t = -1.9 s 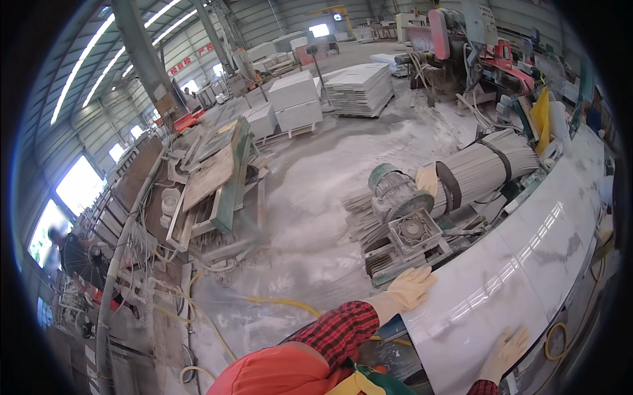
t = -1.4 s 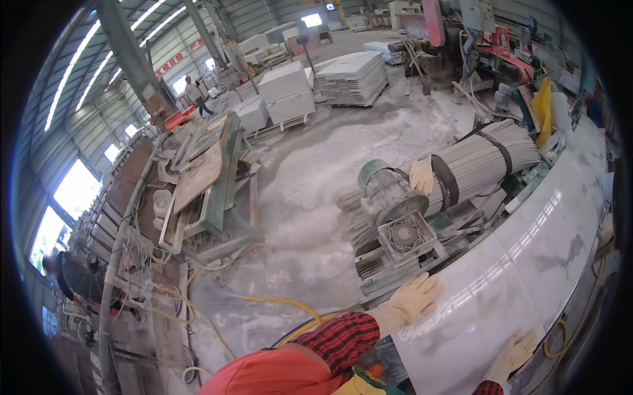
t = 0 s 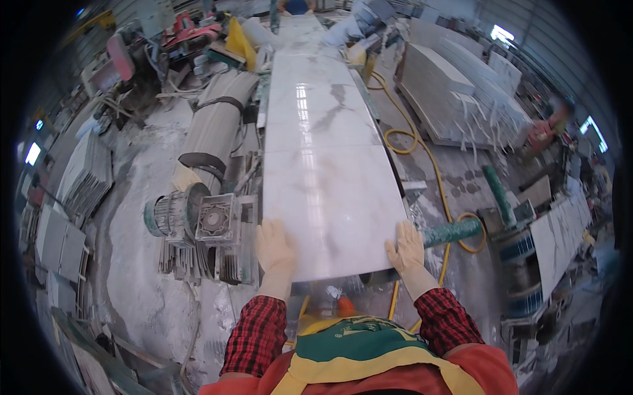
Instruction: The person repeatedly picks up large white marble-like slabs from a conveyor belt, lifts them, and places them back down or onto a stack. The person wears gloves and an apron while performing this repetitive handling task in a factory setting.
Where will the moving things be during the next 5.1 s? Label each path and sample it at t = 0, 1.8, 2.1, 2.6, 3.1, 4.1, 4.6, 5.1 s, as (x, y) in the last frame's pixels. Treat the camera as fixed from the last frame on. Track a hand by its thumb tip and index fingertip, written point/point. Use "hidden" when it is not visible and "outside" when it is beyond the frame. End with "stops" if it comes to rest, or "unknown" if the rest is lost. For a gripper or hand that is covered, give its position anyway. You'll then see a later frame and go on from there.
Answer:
white marble slab with faint beige veins: (332, 209) (334, 219) (337, 221) (335, 224) (334, 227) (333, 231) (335, 235) (337, 239)
left hand: (287, 237)/(276, 222) (302, 220)/(295, 201) (303, 219)/(296, 200) (302, 257)/(296, 237) (290, 294)/(285, 274) (284, 234)/(279, 213) (278, 189)/(272, 173) (279, 267)/(272, 250)
right hand: (388, 243)/(402, 223) (379, 202)/(386, 183) (394, 256)/(404, 235) (401, 284)/(411, 263) (401, 285)/(411, 266) (373, 281)/(382, 256) stops

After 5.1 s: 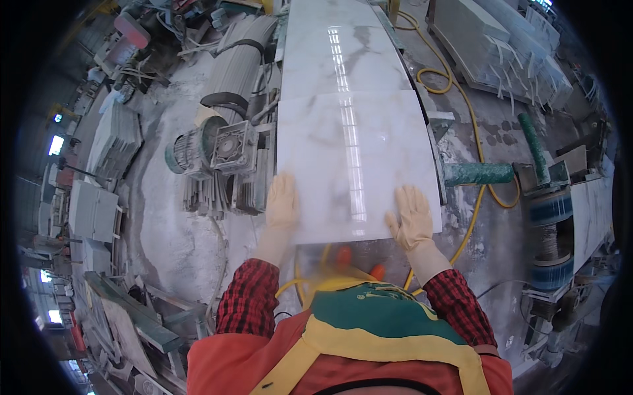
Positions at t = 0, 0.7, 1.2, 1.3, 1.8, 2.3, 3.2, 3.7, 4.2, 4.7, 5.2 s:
white marble slab with faint beige veins: (356, 164) (363, 178) (370, 186) (373, 183) (371, 179) (367, 175) (504, 182) (534, 244) (537, 245) (550, 240) (555, 238)
left hand: (296, 194)/(289, 176) (276, 249)/(278, 236) (318, 208)/(324, 188) (323, 203)/(332, 183) (326, 108)/(323, 99) (328, 101)/(321, 107) (429, 96)/(413, 101) (502, 179)/(491, 184) (532, 188)/(519, 188) (546, 192)/(533, 192) (549, 190)/(537, 187)
right hand: (390, 214)/(401, 190) (412, 238)/(420, 218) (417, 258)/(438, 246) (410, 256)/(417, 249) (380, 240)/(377, 255) (379, 238)/(370, 239) (507, 256)/(505, 250) (553, 285)/(549, 291) (545, 286)/(537, 298) (523, 300)/(524, 304) (540, 292)/(531, 299)

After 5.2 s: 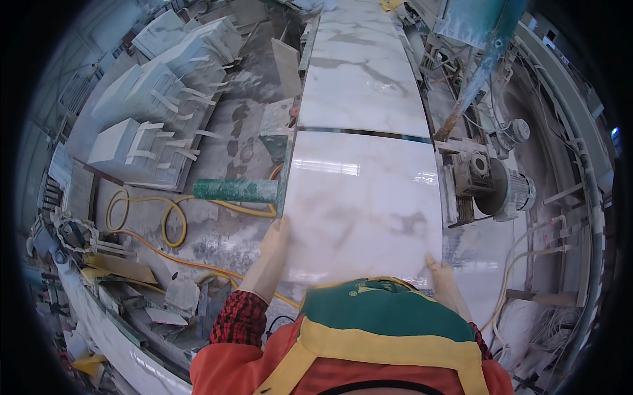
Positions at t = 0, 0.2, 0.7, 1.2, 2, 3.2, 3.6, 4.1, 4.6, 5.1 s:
white marble slab with faint beige veins: (362, 205) (362, 201) (362, 194) (367, 189) (363, 182) (366, 170) (367, 160) (368, 147) (366, 145) (365, 142)
left hand: (285, 217)/(281, 222) (287, 211)/(279, 216) (286, 204)/(282, 210) (285, 204)/(280, 209) (287, 199)/(284, 205) (293, 195)/(286, 202) (327, 179)/(320, 157) (328, 173)/(323, 154) (326, 168)/(323, 150) (328, 165)/(325, 147)
right hand: (426, 255)/(429, 255) (423, 259)/(428, 252) (427, 242)/(429, 245) (424, 243)/(428, 242) (427, 236)/(426, 237) (427, 231)/(425, 234) (424, 222)/(438, 199) (378, 161)/(388, 141) (376, 149)/(387, 129) (376, 132)/(387, 113)

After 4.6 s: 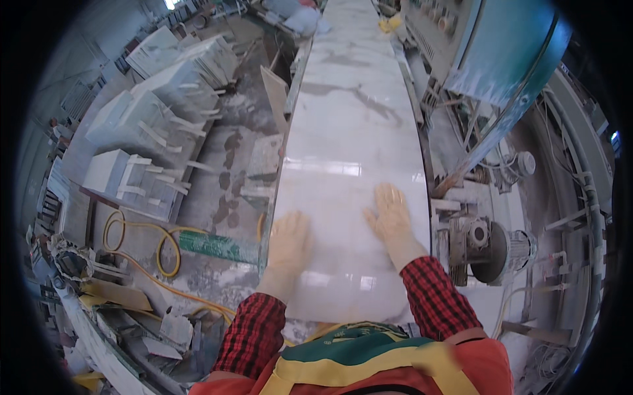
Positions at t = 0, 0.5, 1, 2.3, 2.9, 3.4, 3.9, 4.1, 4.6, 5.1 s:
white marble slab with faint beige veins: (346, 235) (343, 230) (348, 253) (309, 326) stops
left hand: (309, 237)/(305, 218) (310, 235)/(307, 215) (288, 291)/(288, 273) outside outside outside outside outside outside outside
right hand: (366, 210)/(380, 187) (367, 191)/(380, 167) (321, 277)/(323, 254) (407, 322)/(411, 309) (411, 369)/(414, 366) (355, 379)/(356, 373) outside outside outside outside

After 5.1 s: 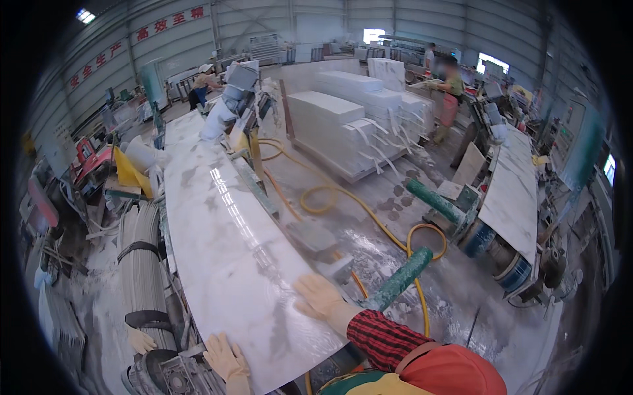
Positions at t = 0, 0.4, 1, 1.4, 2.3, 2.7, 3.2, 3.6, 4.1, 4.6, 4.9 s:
white marble slab with bold grey vein: (262, 314) (262, 314) (262, 314) (262, 314) (262, 314) (262, 314) (262, 314) (274, 336) (276, 337) stops
left hand: (236, 348)/(221, 337) (236, 347)/(221, 336) (235, 349)/(221, 339) (236, 352)/(222, 340) (240, 354)/(225, 343) (241, 355)/(227, 344) (241, 360)/(227, 351) (246, 364)/(231, 355) (250, 369)/(234, 359) stops
right hand: (299, 304)/(296, 284) (306, 310)/(303, 290) (321, 330)/(316, 312) (325, 329)/(321, 316) (337, 339)/(333, 324) (348, 347)/(346, 333) (359, 352)/(356, 335) (332, 330)/(327, 311) (292, 279)/(289, 261) (298, 288)/(297, 273) (338, 328)/(337, 309)

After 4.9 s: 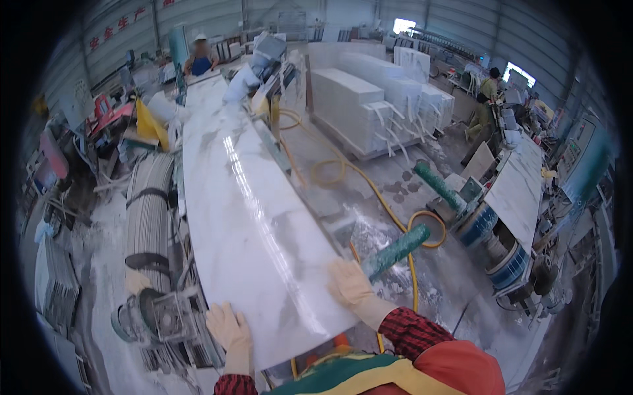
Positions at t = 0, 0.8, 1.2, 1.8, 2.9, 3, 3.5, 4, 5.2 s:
white marble slab with bold grey vein: (272, 286) (277, 297) (279, 299) (278, 296) (278, 296) (279, 296) (284, 296) (290, 299) (470, 291)
left hand: (240, 317)/(226, 304) (255, 372)/(246, 356) (239, 338)/(231, 321) (207, 274)/(199, 259) (240, 356)/(234, 337) (238, 329)/(229, 306) (230, 256)/(226, 242) (235, 257)/(224, 254) (418, 275)/(402, 282)
right hand: (332, 284)/(334, 265) (354, 314)/(366, 292) (352, 318)/(367, 295) (351, 327)/(366, 304) (347, 331)/(363, 309) (345, 332)/(363, 311) (351, 336)/(369, 314) (338, 350)/(328, 348) (510, 306)/(506, 305)

